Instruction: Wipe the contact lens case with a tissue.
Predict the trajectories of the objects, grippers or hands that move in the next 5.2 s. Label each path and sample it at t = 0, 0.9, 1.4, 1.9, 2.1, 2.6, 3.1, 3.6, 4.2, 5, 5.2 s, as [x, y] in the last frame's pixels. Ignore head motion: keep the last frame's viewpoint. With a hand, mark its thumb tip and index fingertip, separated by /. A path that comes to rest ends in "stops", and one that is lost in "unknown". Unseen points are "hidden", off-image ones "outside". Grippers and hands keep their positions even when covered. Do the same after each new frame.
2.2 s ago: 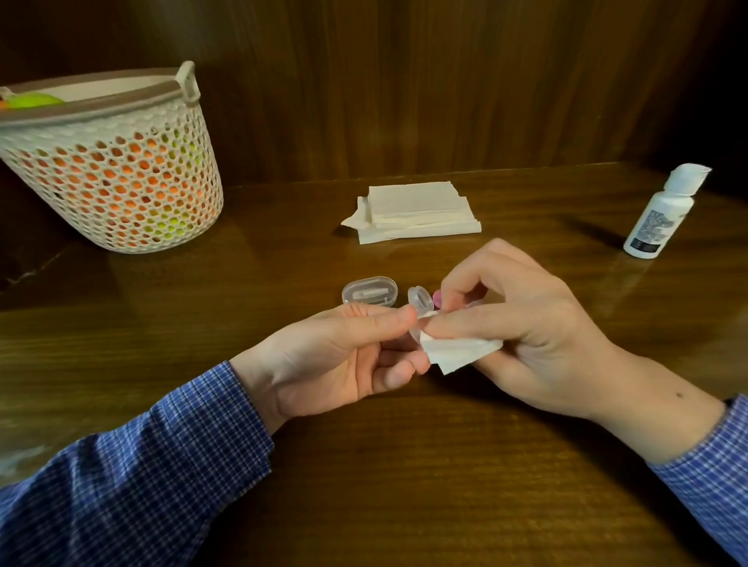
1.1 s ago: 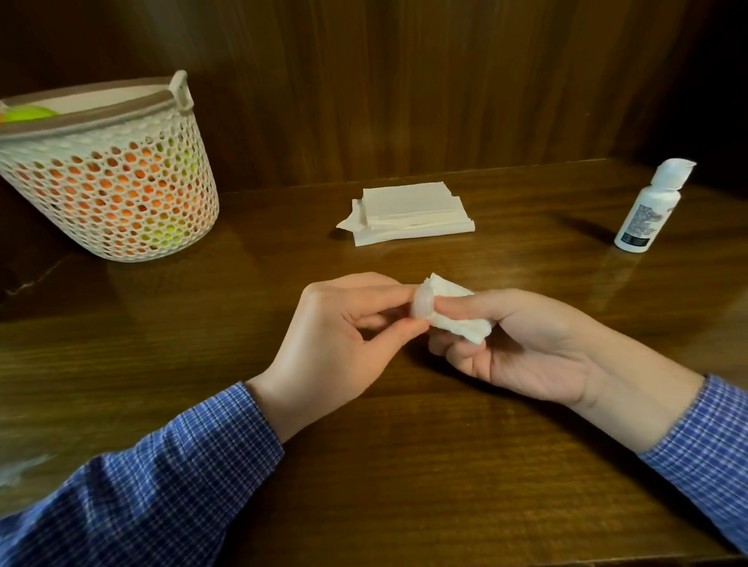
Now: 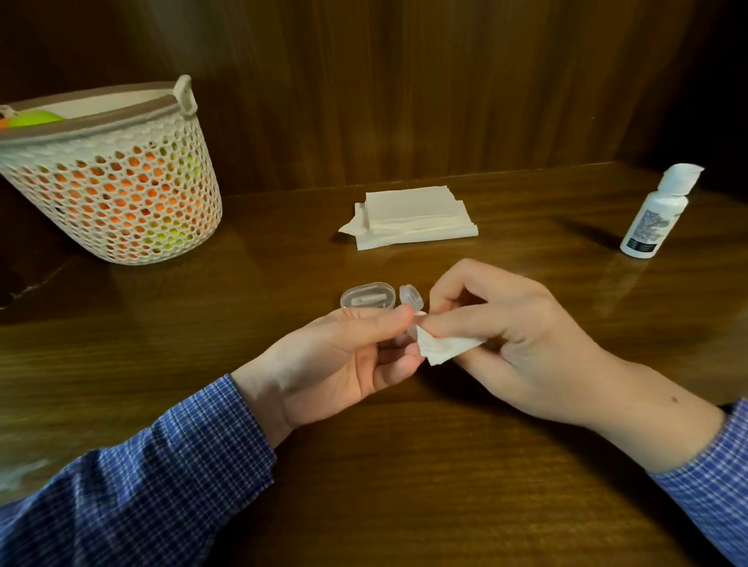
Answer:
clear twin-well contact lens case: [413, 311] [410, 293] [409, 296] [413, 295] [402, 296] [417, 353] [405, 363] [415, 368] [403, 319] [398, 310] [402, 318]
folded white tissue: [445, 343] [469, 283] [443, 336] [471, 306] [475, 298] [480, 313] [476, 315] [474, 304] [456, 321] [450, 336] [448, 344]
left hand: [419, 310]/[440, 324] [410, 300]/[436, 312] [408, 309]/[434, 314] [415, 309]/[433, 318] [419, 307]/[427, 304] [430, 365]/[428, 343] [434, 366]/[398, 377] [410, 374]/[432, 329] [396, 327]/[409, 312] [414, 328]/[428, 316] [413, 336]/[430, 325]
right hand: [430, 339]/[405, 331] [442, 292]/[434, 295] [425, 341]/[405, 337] [444, 314]/[422, 306] [447, 297]/[438, 269] [447, 300]/[450, 302] [445, 305]/[448, 307] [447, 301]/[454, 250] [436, 330]/[420, 318] [431, 336]/[408, 316] [425, 350]/[399, 337]

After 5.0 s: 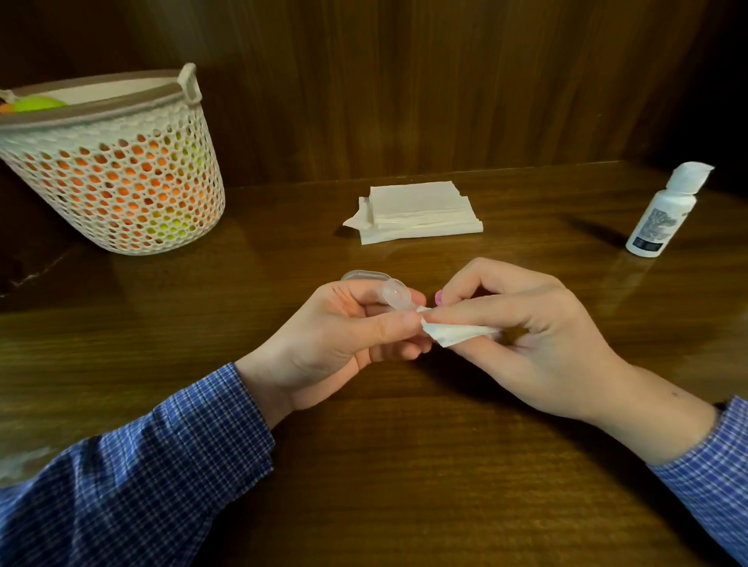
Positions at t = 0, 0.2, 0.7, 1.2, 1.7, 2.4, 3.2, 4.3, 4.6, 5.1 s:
clear twin-well contact lens case: [404, 304] [409, 312] [409, 306] [410, 298] [415, 305] [412, 318] [406, 311] [417, 301] stops
folded white tissue: [457, 331] [454, 339] [458, 320] [473, 276] [453, 324] [444, 345] [438, 339] [462, 323] [478, 269] [459, 296]
left hand: [420, 322]/[434, 310] [420, 330]/[437, 320] [419, 323]/[435, 317] [410, 309]/[435, 303] [417, 323]/[426, 291] [416, 333]/[438, 335] [410, 330]/[428, 329] [424, 323]/[433, 303] [418, 311]/[435, 315] [420, 312]/[439, 312]
right hand: [437, 330]/[415, 310] [431, 344]/[405, 331] [426, 332]/[415, 338] [457, 285]/[442, 268] [428, 317]/[410, 321] [439, 346]/[414, 356] [427, 342]/[402, 352] [443, 311]/[416, 306] [474, 251]/[463, 239] [434, 309]/[433, 282]

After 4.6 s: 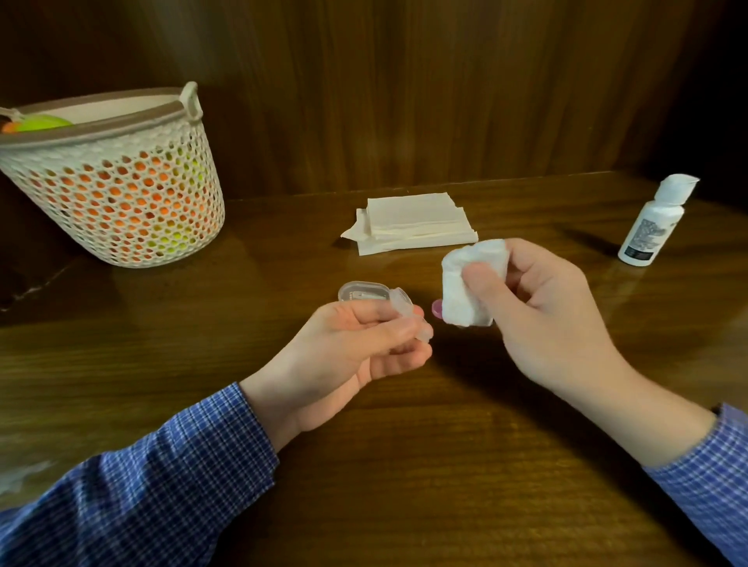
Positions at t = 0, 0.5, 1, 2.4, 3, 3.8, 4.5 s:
folded white tissue: [472, 281] [454, 307] [462, 307] [439, 311] [453, 313] [458, 327] [459, 340]
left hand: [415, 322]/[432, 325] [416, 322]/[435, 322] [411, 317]/[429, 313] [415, 322]/[426, 307] [423, 326]/[426, 317] [421, 330]/[439, 321] [424, 344]/[440, 319]
right hand: [468, 263]/[458, 251] [429, 320]/[428, 293] [447, 316]/[433, 300] [430, 311]/[430, 333] [441, 331]/[433, 319] [435, 314]/[436, 288] [438, 340]/[433, 324]

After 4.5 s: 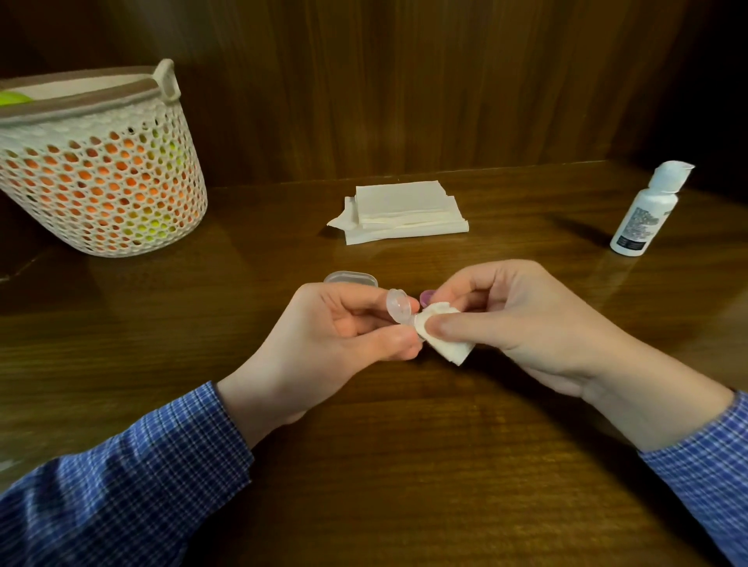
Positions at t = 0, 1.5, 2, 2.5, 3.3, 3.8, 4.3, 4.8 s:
clear twin-well contact lens case: [404, 313] [397, 313] [404, 316] [404, 310] [385, 289] [413, 308] [407, 329] [411, 321]
folded white tissue: [445, 331] [443, 317] [442, 298] [442, 316] [437, 309] [454, 306] [448, 309] [439, 312]
left hand: [408, 335]/[426, 309] [405, 333]/[422, 335] [402, 326]/[427, 305] [405, 320]/[414, 312] [393, 311]/[391, 278] [409, 300]/[415, 295] [412, 320]/[441, 307] [403, 319]/[418, 294]
right hand: [423, 331]/[419, 315] [418, 309]/[431, 298] [424, 296]/[428, 284] [426, 309]/[430, 297] [410, 299]/[423, 296] [421, 302]/[437, 299] [425, 293]/[436, 286] [418, 304]/[421, 296]

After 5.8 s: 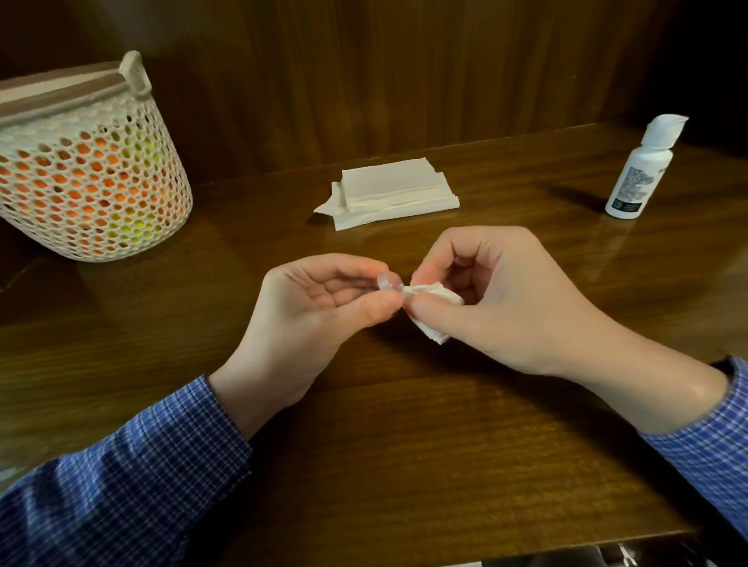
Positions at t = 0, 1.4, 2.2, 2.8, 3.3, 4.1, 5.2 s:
clear twin-well contact lens case: [393, 285] [372, 271] [379, 267] [349, 329] [342, 326] stops
folded white tissue: [435, 309] [425, 305] [427, 273] [488, 256] [481, 253] [447, 272] [420, 309]
pink lens case cap: hidden hidden hidden [448, 276] [448, 270] [390, 298] [393, 296]
left hand: [391, 298]/[393, 266] [348, 258]/[368, 253] [375, 287]/[370, 255] [360, 335]/[361, 324] [349, 309]/[366, 293] [388, 294]/[420, 294] [386, 311]/[405, 293]
right hand: [402, 300]/[410, 292] [409, 299]/[400, 287] [426, 275]/[397, 254] [491, 232]/[465, 264] [429, 274]/[439, 267] [397, 294]/[377, 262] [392, 306]/[406, 298]

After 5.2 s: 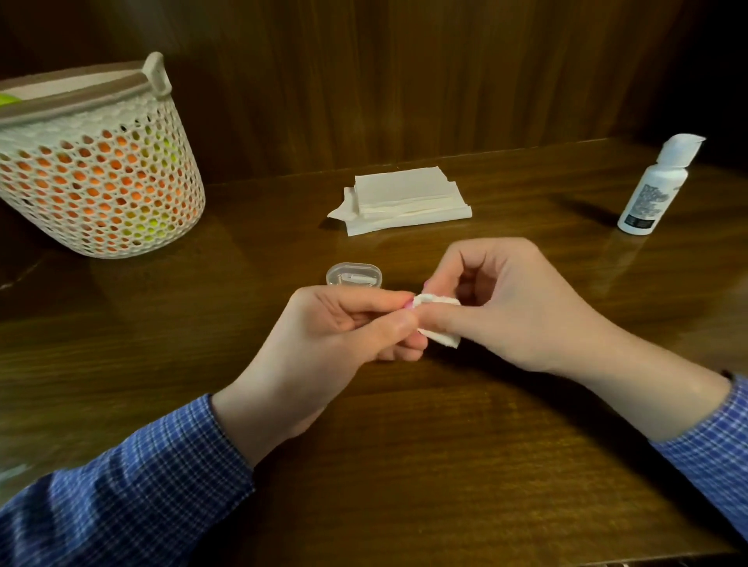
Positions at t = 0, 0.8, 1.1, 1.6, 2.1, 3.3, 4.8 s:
folded white tissue: [438, 319] [441, 324] [447, 338] [460, 324] [442, 303] [560, 194] [470, 275]
pink lens case cap: [411, 305] [415, 310] [419, 320] [423, 317] [414, 304] [486, 282] hidden
left hand: [405, 320]/[422, 303] [410, 314]/[433, 307] [414, 334]/[433, 312] [419, 323]/[425, 294] [407, 304]/[436, 305] [501, 278]/[500, 260] [448, 295]/[456, 253]
right hand: [411, 316]/[424, 308] [408, 320]/[420, 312] [414, 333]/[428, 327] [427, 321]/[404, 314] [413, 295]/[424, 289] [546, 183]/[530, 192] [440, 270]/[449, 265]

